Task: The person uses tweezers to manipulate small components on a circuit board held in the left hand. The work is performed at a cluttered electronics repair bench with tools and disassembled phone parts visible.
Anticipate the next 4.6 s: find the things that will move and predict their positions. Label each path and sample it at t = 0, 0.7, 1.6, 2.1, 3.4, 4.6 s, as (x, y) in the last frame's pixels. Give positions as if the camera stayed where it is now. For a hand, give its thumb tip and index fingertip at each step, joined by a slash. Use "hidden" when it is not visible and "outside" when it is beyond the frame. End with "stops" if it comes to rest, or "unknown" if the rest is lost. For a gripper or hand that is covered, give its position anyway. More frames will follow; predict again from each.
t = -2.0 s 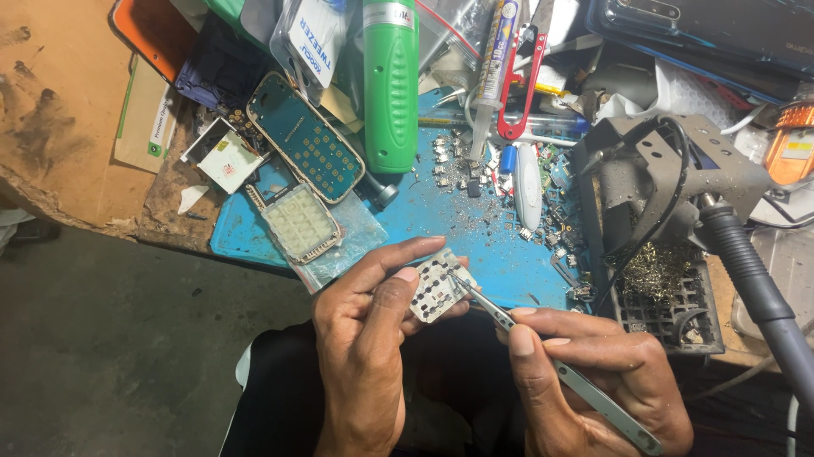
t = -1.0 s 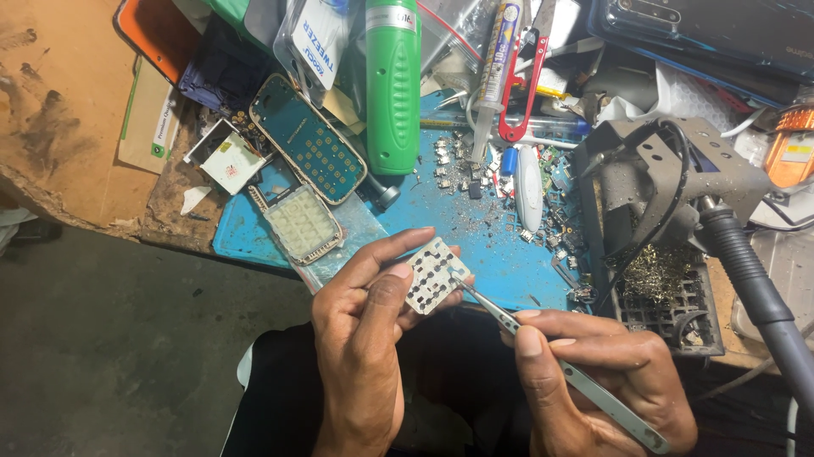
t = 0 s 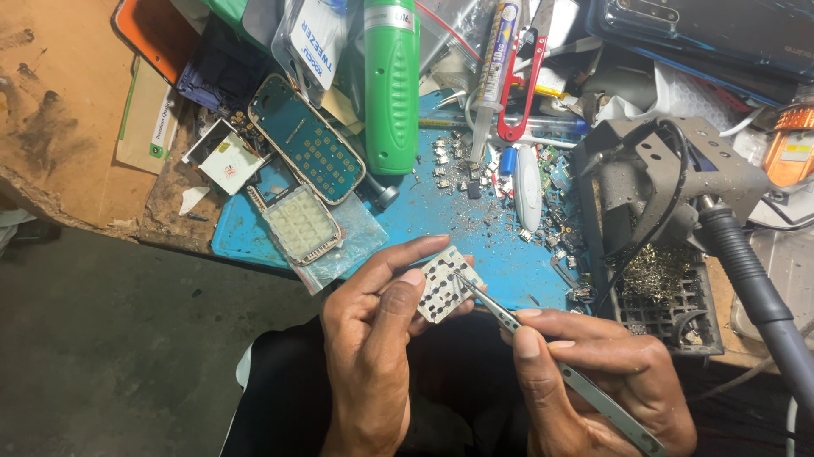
small white perforated keypad board: (446, 284) (354, 253) (380, 254) (470, 312) (446, 286) (464, 270)
metal tweezers: (557, 363) (579, 359) (571, 358) (575, 363) (565, 366) (562, 353)
left hand: (413, 267)/(443, 240) (292, 253)/(329, 210) (299, 243)/(334, 255) (404, 283)/(444, 273) (413, 285)/(428, 239) (430, 270)/(447, 220)
right hand: (533, 328)/(564, 346) (561, 330)/(596, 338) (550, 328)/(586, 337) (560, 346)/(608, 350) (539, 330)/(564, 348) (534, 321)/(563, 338)

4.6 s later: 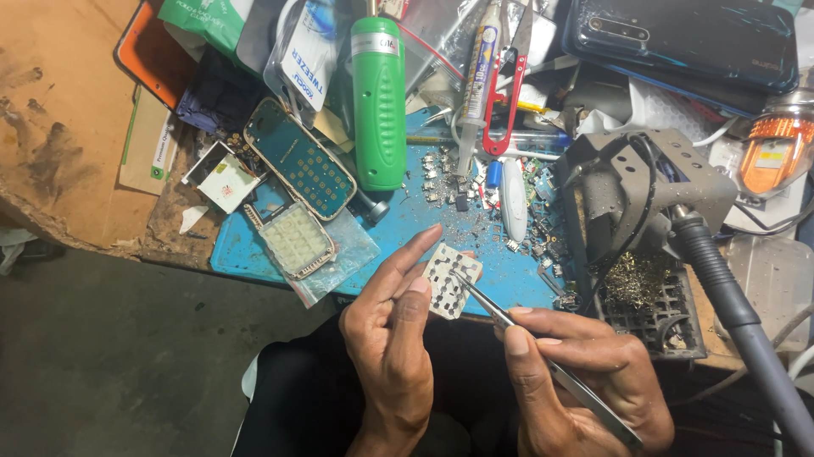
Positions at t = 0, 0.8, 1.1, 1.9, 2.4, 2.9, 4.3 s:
metal tweezers: (546, 359) (530, 352) (529, 353) (554, 353) (562, 361) (559, 362) (556, 392)
right hand: (519, 328)/(546, 344) (502, 321)/(528, 337) (500, 322)/(525, 338) (527, 320)/(552, 337) (537, 322)/(562, 342) (532, 327)/(557, 344) (531, 352)/(561, 365)

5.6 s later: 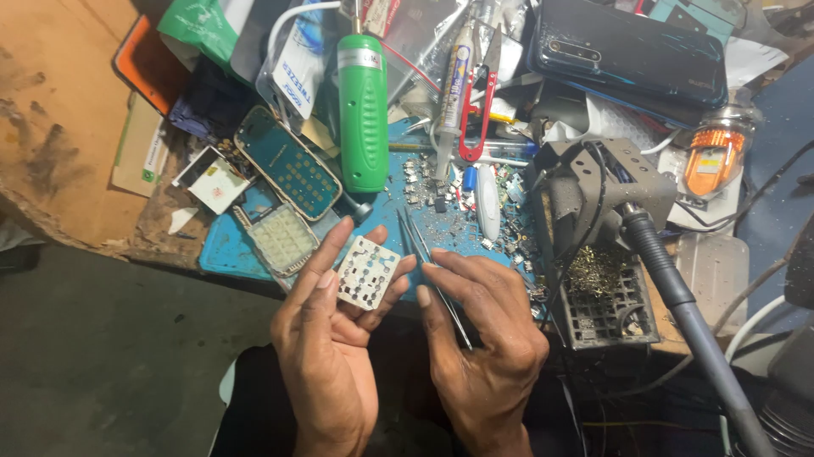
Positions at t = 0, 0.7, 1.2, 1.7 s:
labelled flux syringe: (452, 105) (452, 105) (447, 89) (431, 106)
left hand: (321, 277)/(347, 225) (330, 270)/(366, 224) stops
right hand: (424, 293)/(431, 269) (451, 215)/(453, 177) (448, 142)/(446, 120) (456, 180)/(449, 163)

